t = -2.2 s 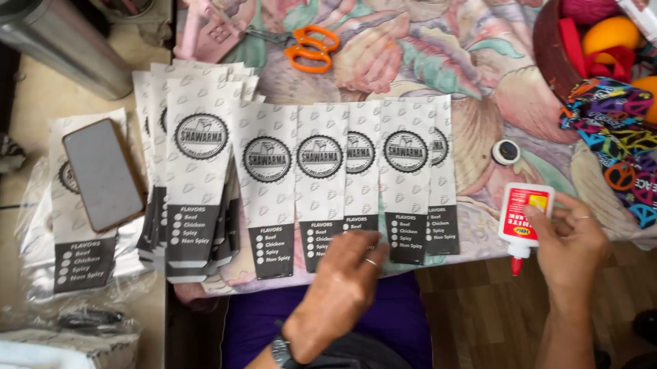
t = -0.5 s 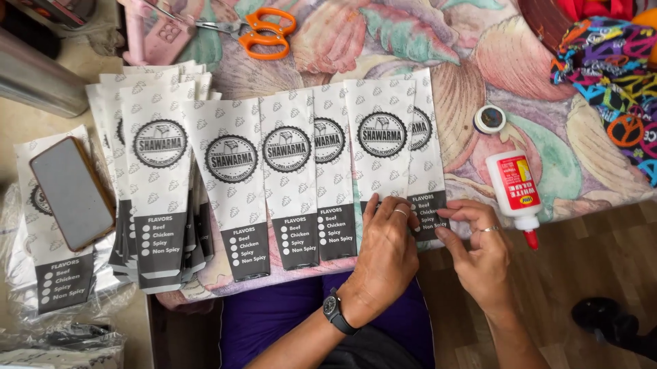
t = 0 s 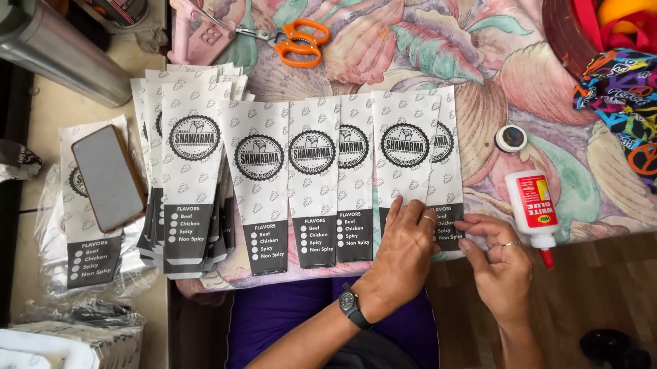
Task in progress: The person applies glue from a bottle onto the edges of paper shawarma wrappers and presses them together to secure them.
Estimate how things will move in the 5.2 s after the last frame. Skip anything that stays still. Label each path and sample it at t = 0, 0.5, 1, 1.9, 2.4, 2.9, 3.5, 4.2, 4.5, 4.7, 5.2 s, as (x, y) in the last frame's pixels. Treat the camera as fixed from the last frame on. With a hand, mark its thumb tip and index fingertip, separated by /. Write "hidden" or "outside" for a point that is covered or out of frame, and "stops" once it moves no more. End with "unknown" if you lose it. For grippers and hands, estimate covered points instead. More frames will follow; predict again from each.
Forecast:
shawarma paper wrapper: (443, 169) (446, 169) (466, 162) stops
shawarma paper wrapper: (403, 171) (403, 171) (408, 174) (414, 174) (415, 173) (413, 173) (412, 170) (432, 164) stops
shawarma paper wrapper: (354, 174) (354, 174) (354, 174) (354, 174) (354, 174) (354, 174) (354, 174) (377, 175) stops
left hand: (427, 240)/(435, 227) (415, 252)/(439, 231) (390, 262)/(395, 241) (403, 257)/(406, 257) (409, 250)/(409, 246) (425, 248)/(409, 234) (391, 253)/(410, 238) (391, 271)/(393, 238) (376, 265)/(381, 257) (374, 268)/(379, 264) (373, 271)/(384, 270)
right hand: (465, 239)/(469, 233) (477, 239)/(472, 231) (460, 245)/(462, 224) (443, 258)/(435, 253) (434, 248)/(445, 254) (437, 247)/(444, 252) (444, 247)/(442, 249) (411, 262)/(409, 246) (402, 264)/(399, 252) (408, 264)/(405, 258) (413, 264)/(403, 263)

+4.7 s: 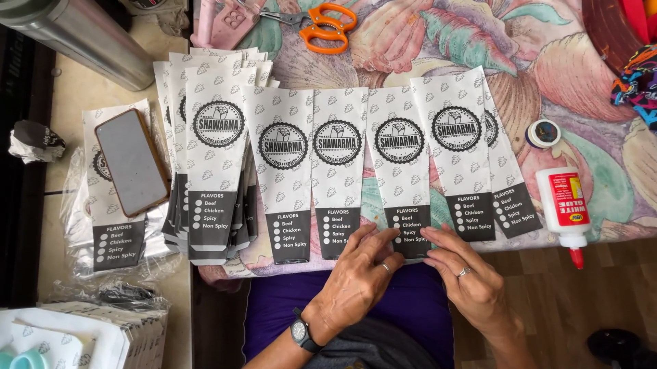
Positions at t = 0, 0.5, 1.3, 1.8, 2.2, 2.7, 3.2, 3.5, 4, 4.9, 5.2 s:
white glue bottle with red tip: (564, 203) (564, 203) (566, 204) (537, 251) (490, 250) (497, 252) (493, 252) (606, 237) (600, 203) (604, 207) (604, 207)
left hand: (395, 259)/(400, 256) (394, 263)/(405, 262) (400, 261)/(400, 255) (402, 256)/(401, 251) (401, 258)/(400, 248) (400, 256)/(396, 241) (401, 256)/(396, 239) (401, 256)/(400, 238) (408, 259)/(406, 239) (402, 251)/(402, 252) (401, 249)/(399, 248)
right hand: (430, 256)/(427, 250) (435, 257)/(425, 255) (567, 225)/(609, 202) (517, 263)/(536, 246) (469, 261)/(486, 248) (478, 260)/(494, 253) (477, 260)/(494, 257) (605, 244)/(626, 220) (588, 217)/(609, 201) (438, 251)/(435, 245) (436, 242)/(443, 248)

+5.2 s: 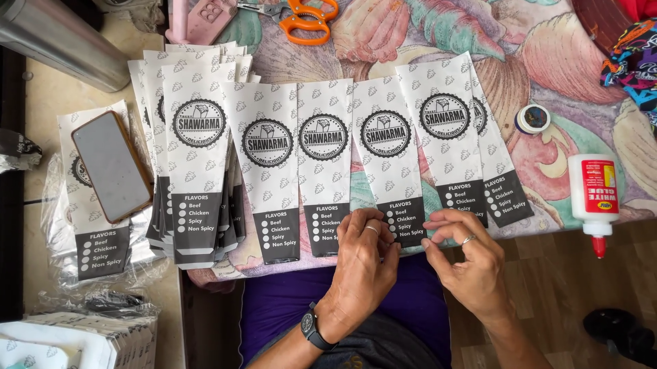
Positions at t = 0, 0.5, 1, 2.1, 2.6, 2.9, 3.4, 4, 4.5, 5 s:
shawarma paper wrapper: (391, 163) (393, 161) (391, 162) (469, 145) (466, 139) stops
shawarma paper wrapper: (324, 167) (324, 167) (324, 167) (379, 168) (381, 167) (381, 166) (383, 164) (382, 165) (382, 165) (406, 160)
shawarma paper wrapper: (271, 173) (271, 173) (271, 173) (271, 173) (271, 173) (271, 173) (271, 173) (271, 173) (271, 173) (312, 167)
left hand: (392, 244)/(389, 244) (385, 242)/(388, 233) (386, 246)/(386, 235) (409, 268)/(399, 216) (375, 260)/(380, 248) (376, 257)/(375, 252) (374, 247)/(370, 240) (382, 241)/(374, 234) (360, 242)/(371, 233) (356, 226)/(334, 189)
right hand: (426, 236)/(433, 242) (421, 235)/(426, 226) (432, 233)/(425, 230) (443, 242)/(434, 224) (401, 256)/(400, 247) (407, 253)/(403, 247) (399, 237)/(410, 234) (405, 237)/(406, 236) (419, 233)/(409, 232) (417, 246)/(408, 227)

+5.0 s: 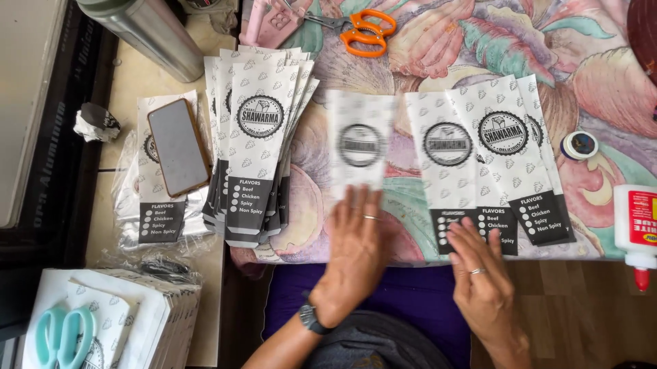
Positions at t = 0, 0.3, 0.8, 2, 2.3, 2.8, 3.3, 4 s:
shawarma paper wrapper: (450, 172) (476, 169) stops
shawarma paper wrapper: (359, 169) (417, 175) (419, 178) (412, 174) (410, 174) (414, 175) (418, 179) (432, 181)
left hand: (395, 230)/(378, 192) (443, 264)/(435, 212) (405, 262)/(416, 258) (426, 248)/(421, 230) (420, 249)/(420, 234) (419, 249)/(412, 235) (400, 251)/(412, 239) (412, 254)/(422, 239)
right hand: (456, 255)/(448, 235) (459, 257)/(457, 242) (435, 266)/(438, 257) (441, 244)/(444, 235) (437, 238)/(439, 238) (434, 241)/(438, 240) (449, 246)/(441, 240) (468, 248)/(458, 228)

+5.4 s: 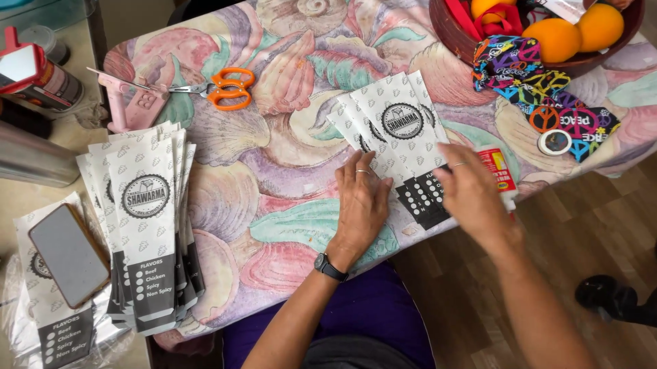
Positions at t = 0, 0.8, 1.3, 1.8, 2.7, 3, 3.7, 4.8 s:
shawarma paper wrapper: (413, 146) (411, 145) (411, 145) (406, 148) (374, 168) (322, 205) (345, 209) (344, 215)
shawarma paper wrapper: (379, 144) (386, 160) (386, 160) (379, 160) hidden hidden hidden hidden
shawarma paper wrapper: (359, 144) (372, 166) (372, 166) (366, 166) hidden hidden hidden hidden
left hand: (389, 180)/(374, 160) (378, 246)/(373, 224) (310, 289)/(315, 270) (336, 289)/(311, 283) (306, 216)/(292, 193) (283, 209)/(239, 145) (296, 216)/(274, 170) (299, 217)/(286, 188)
right hand: (444, 167)/(446, 146) (415, 240)/(412, 221) (364, 260)/(358, 252) (393, 195)/(435, 143) (394, 211)/(403, 164) (382, 219)/(360, 186) (425, 227)/(436, 189) (427, 218)/(427, 203)

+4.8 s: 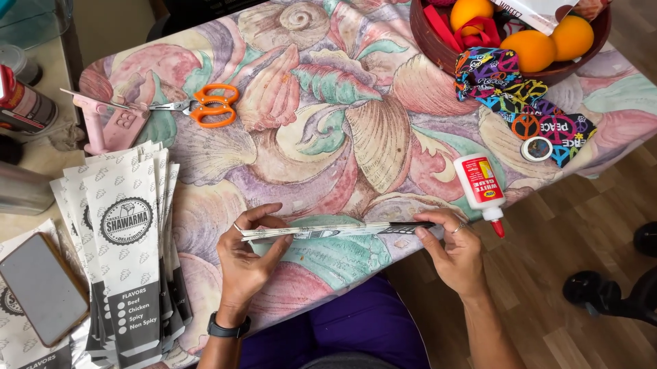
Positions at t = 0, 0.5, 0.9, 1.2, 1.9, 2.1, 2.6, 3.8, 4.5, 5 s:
shawarma paper wrapper: (337, 231) (336, 240) (270, 356) (277, 361) (300, 336) (309, 329) (395, 353) (641, 128) (598, 109) (588, 109)
bunch of shawarma paper wrappers: (131, 254) (131, 254) (131, 254) (131, 254) (131, 254) (131, 254) (131, 254) (140, 238) (222, 216) (275, 201)
left hand: (290, 235)/(277, 206) (287, 244)/(271, 214) (415, 342)/(424, 331) (439, 364)/(417, 367) (413, 364)/(406, 355) (426, 367)/(408, 345) outside/(395, 296) (128, 296)/(116, 250) unknown
right hand: (420, 229)/(419, 215) (427, 235)/(425, 229) (451, 364)/(475, 305) outside/(447, 344) (401, 358)/(412, 355) (423, 348)/(420, 346) (473, 332)/(452, 323) (616, 143)/(647, 125) (594, 135)/(619, 124) (608, 137)/(607, 137)

